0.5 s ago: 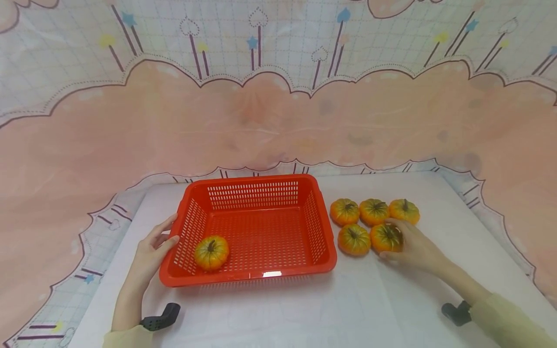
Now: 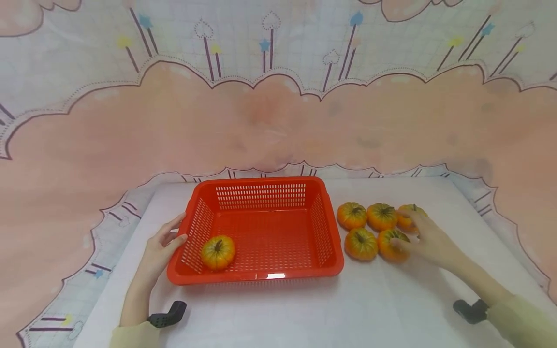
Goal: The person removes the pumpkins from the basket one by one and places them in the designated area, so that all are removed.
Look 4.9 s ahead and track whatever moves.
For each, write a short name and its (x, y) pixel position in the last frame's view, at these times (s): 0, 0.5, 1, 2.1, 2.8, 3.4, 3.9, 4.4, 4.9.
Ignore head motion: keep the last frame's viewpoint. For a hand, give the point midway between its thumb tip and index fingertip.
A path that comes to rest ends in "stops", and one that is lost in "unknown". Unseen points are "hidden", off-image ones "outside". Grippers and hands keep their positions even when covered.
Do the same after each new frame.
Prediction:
right hand: (387, 224) (362, 198) (325, 187) (262, 190) (223, 216) (212, 234) (208, 244) (208, 254) (207, 256)

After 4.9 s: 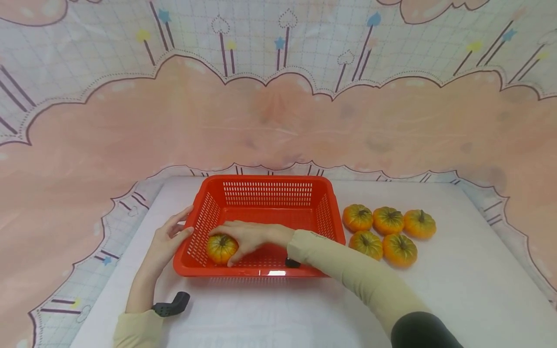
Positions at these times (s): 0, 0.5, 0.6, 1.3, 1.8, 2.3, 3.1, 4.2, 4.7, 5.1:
small orange pumpkin: (222, 248) (221, 247) (221, 245) (230, 227) (246, 213) (267, 199) (311, 190) (375, 207) (397, 218) (413, 225)
right hand: (212, 250) (212, 248) (211, 247) (221, 229) (236, 215) (256, 201) (298, 191) (363, 208) (385, 216) (400, 224)

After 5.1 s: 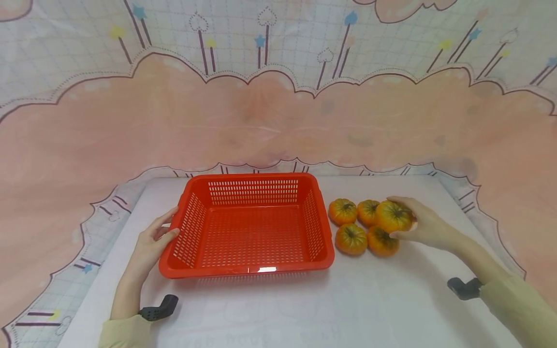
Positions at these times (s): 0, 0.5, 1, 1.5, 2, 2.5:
small orange pumpkin: (393, 217) (407, 224) (416, 232) (417, 238) stops
right hand: (382, 216) (397, 223) (405, 229) (405, 235) stops

